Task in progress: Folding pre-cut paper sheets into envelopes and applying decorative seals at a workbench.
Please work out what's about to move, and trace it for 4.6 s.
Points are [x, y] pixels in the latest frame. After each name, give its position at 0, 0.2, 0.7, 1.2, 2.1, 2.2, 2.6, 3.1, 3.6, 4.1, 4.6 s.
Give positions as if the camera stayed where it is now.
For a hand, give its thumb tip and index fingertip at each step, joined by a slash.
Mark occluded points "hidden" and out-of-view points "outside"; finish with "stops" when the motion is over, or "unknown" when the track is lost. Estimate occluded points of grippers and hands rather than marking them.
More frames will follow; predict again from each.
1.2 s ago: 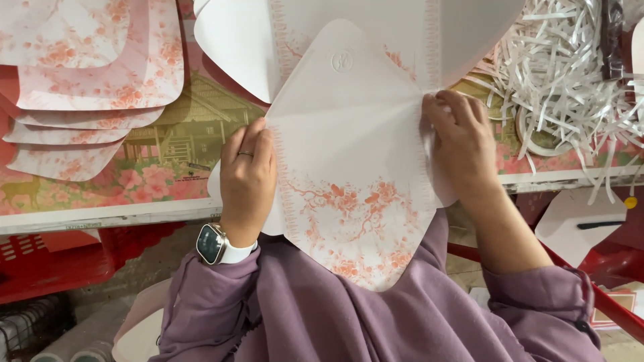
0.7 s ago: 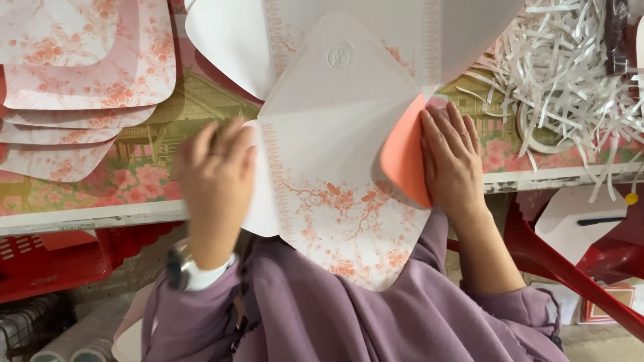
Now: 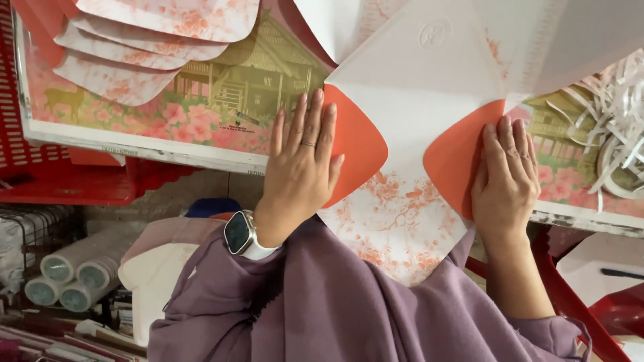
coral floral paper envelope: [408, 146] [406, 148] [405, 160] [404, 158] outside outside stops
coral floral paper envelope: [362, 18] [362, 18] [362, 18] [362, 18] [463, 21] [462, 43] [415, 162] [407, 156] [412, 146] [413, 141] [412, 147]
left hand: [343, 153]/[334, 107] [342, 144]/[334, 103] [340, 125]/[357, 96] [352, 127]/[383, 106] unknown
right hand: [495, 148]/[489, 128] [498, 146]/[491, 128] [496, 137]/[497, 98] [426, 189]/[422, 161] [481, 143]/[470, 126] [484, 155]/[468, 154] [485, 183]/[477, 157] [522, 123]/[522, 112] [543, 153]/[549, 131] [486, 150]/[494, 132] [488, 144]/[521, 110]

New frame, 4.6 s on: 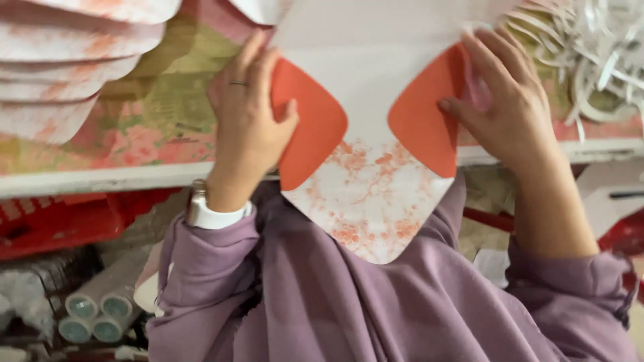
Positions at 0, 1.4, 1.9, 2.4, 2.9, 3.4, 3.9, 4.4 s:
coral floral paper envelope: [368, 116] [371, 118] [372, 114] [370, 121] [367, 116] [368, 109] [354, 120] outside
left hand: [284, 103]/[278, 63] [306, 126]/[297, 81] [364, 98]/[408, 65] [387, 111]/[406, 65] [377, 121]/[407, 84] [385, 108]/[399, 80] [271, 166]/[261, 131] outside
right hand: [445, 95]/[470, 49] [410, 160]/[392, 140] [448, 100]/[449, 72] [443, 105]/[443, 73] [444, 100]/[440, 71] [395, 148]/[391, 117] [402, 153]/[417, 116] [416, 116]/[408, 110]

